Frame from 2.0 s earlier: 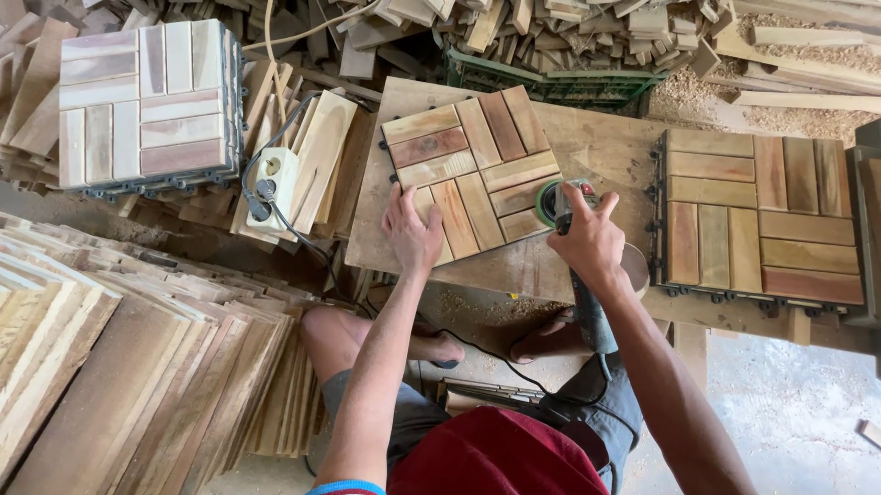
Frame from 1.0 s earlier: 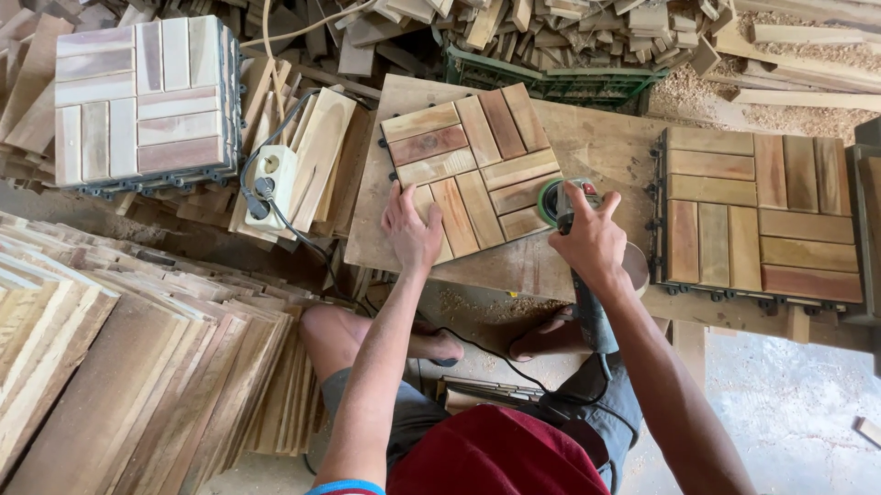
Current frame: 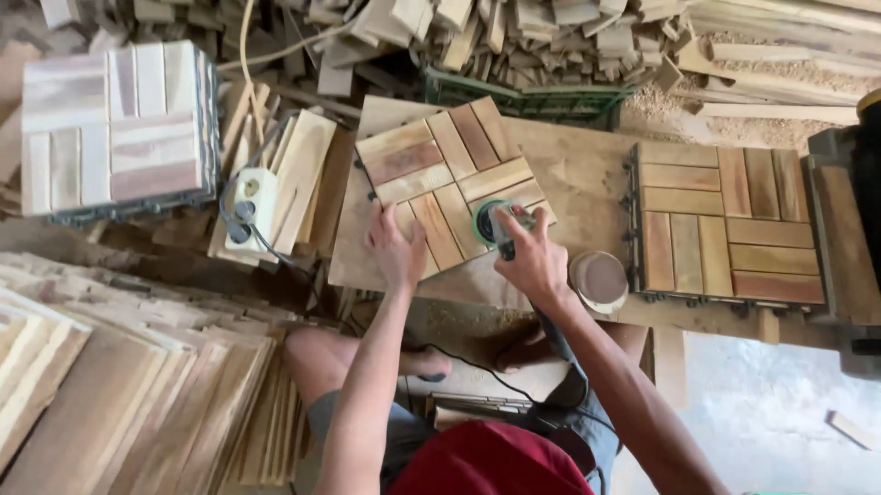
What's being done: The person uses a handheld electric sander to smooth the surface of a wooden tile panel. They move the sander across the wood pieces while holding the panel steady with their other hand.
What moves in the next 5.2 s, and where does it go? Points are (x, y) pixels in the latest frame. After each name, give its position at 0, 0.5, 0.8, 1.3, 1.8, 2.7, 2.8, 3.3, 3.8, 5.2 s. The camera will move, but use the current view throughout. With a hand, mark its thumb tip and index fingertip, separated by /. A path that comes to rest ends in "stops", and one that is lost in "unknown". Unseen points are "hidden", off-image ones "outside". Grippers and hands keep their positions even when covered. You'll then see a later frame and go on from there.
handheld electric sander with green disc: (524, 272) (570, 257) (542, 268) (556, 273) (540, 290) (543, 282) (543, 281) (544, 283) (565, 275) (539, 275)
right hand: (502, 261)/(499, 213) (548, 236)/(557, 187) (518, 251)/(519, 203) (535, 254)/(535, 206) (515, 274)/(513, 224) (519, 265)/(517, 215) (521, 263)/(518, 213) (521, 263)/(519, 214) (542, 255)/(543, 206) (513, 254)/(514, 206)

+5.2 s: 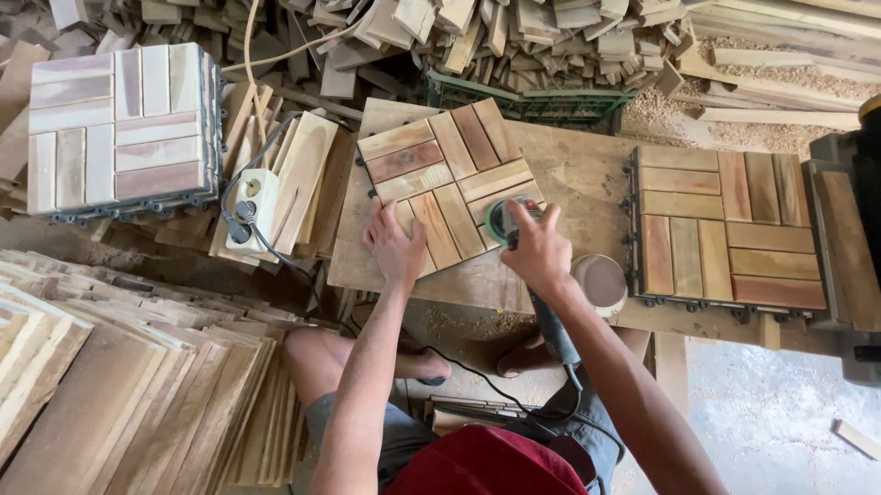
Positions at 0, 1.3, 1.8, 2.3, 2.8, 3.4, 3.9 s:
handheld electric sander with green disc: (537, 275) (535, 263) (541, 255) (537, 252) (546, 252) (546, 249) (558, 254)
right hand: (511, 254)/(513, 206) (511, 240)/(510, 194) (520, 236)/(522, 188) (516, 232)/(516, 184) (527, 230)/(528, 181) (526, 228)/(528, 179) (540, 233)/(543, 183)

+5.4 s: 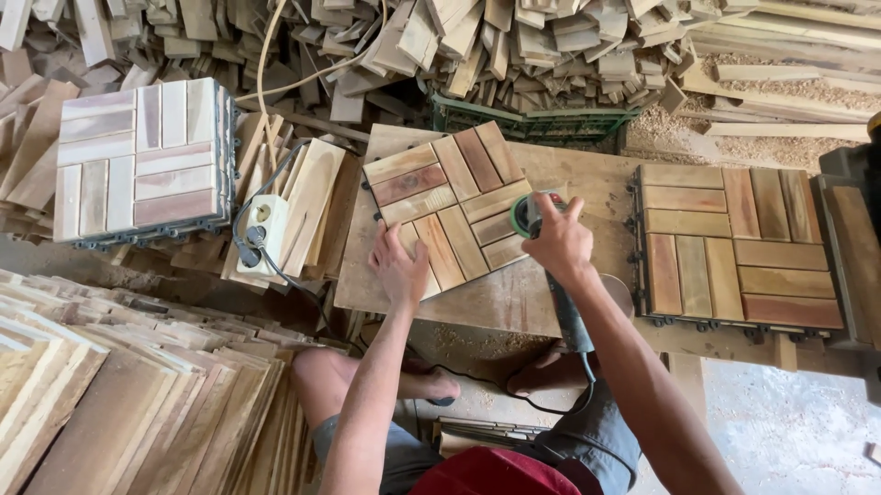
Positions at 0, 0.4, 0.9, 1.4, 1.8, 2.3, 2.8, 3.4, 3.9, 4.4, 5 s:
handheld electric sander with green disc: (555, 268) (515, 273) (546, 258) (519, 262) (517, 258) (525, 248) (506, 252) (531, 238) (489, 246) (542, 226) (563, 237)
right hand: (534, 246)/(537, 200) (490, 257)/(482, 211) (523, 235)/(527, 189) (495, 242)/(491, 198) (492, 239)/(488, 195) (501, 228)/(503, 182) (481, 234)/(473, 192) (510, 217)/(512, 172) (462, 234)/(447, 188) (521, 207)/(518, 163) (543, 212)/(548, 167)

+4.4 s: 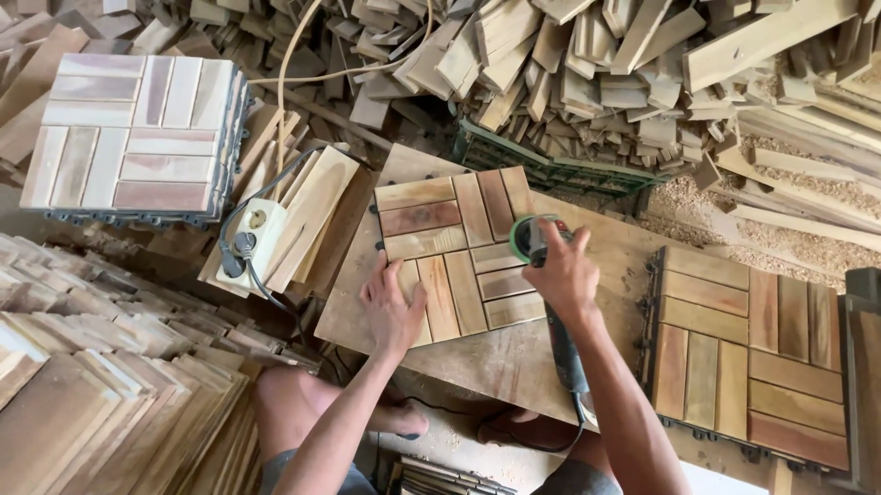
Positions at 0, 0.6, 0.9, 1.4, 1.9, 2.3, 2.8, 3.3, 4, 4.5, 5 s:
handheld electric sander with green disc: (553, 298) (574, 317) (565, 341) (521, 351) (571, 343) (520, 364) (569, 369) (556, 383) (527, 387) (571, 385) (538, 379)
right hand: (534, 274)/(541, 225) (558, 286)/(573, 238) (545, 313)/(558, 263) (491, 326)/(490, 275) (552, 316)/(566, 268) (490, 343)/(491, 290) (546, 339)/(563, 289) (532, 353)/(542, 302) (497, 361)/(501, 306) (551, 352)/(569, 302) (515, 350)/(523, 299)

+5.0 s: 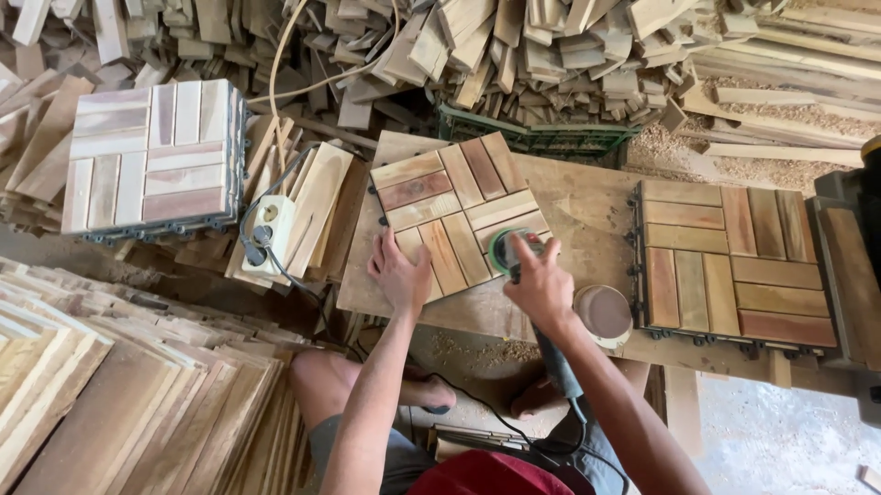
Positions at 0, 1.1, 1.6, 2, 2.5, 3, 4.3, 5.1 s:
handheld electric sander with green disc: (540, 308) (537, 315) (573, 306) (551, 307) (552, 293) (544, 295) (540, 297) (556, 301)
right hand: (515, 286)/(515, 240) (509, 293)/(508, 244) (551, 279)/(559, 231) (527, 282)/(529, 235) (531, 271)/(533, 223) (520, 272)/(522, 225) (517, 275)/(516, 227) (534, 277)/(539, 229)

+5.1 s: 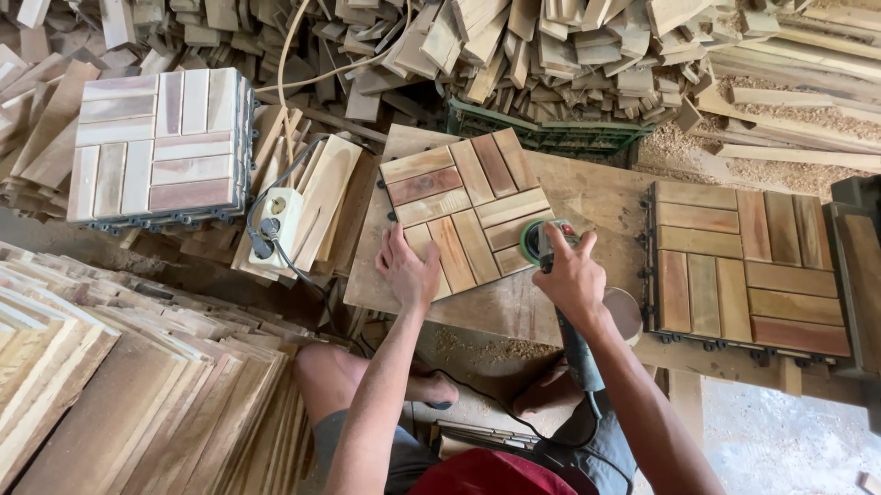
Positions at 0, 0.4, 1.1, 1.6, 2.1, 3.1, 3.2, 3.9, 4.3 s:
right hand: (544, 276)/(550, 227) (547, 272)/(554, 223) (557, 285)/(569, 236) (533, 287)/(536, 240) (555, 275)/(563, 228) (559, 270)/(569, 225) (545, 275)/(549, 229) (552, 278)/(558, 230) (536, 275)/(540, 226)

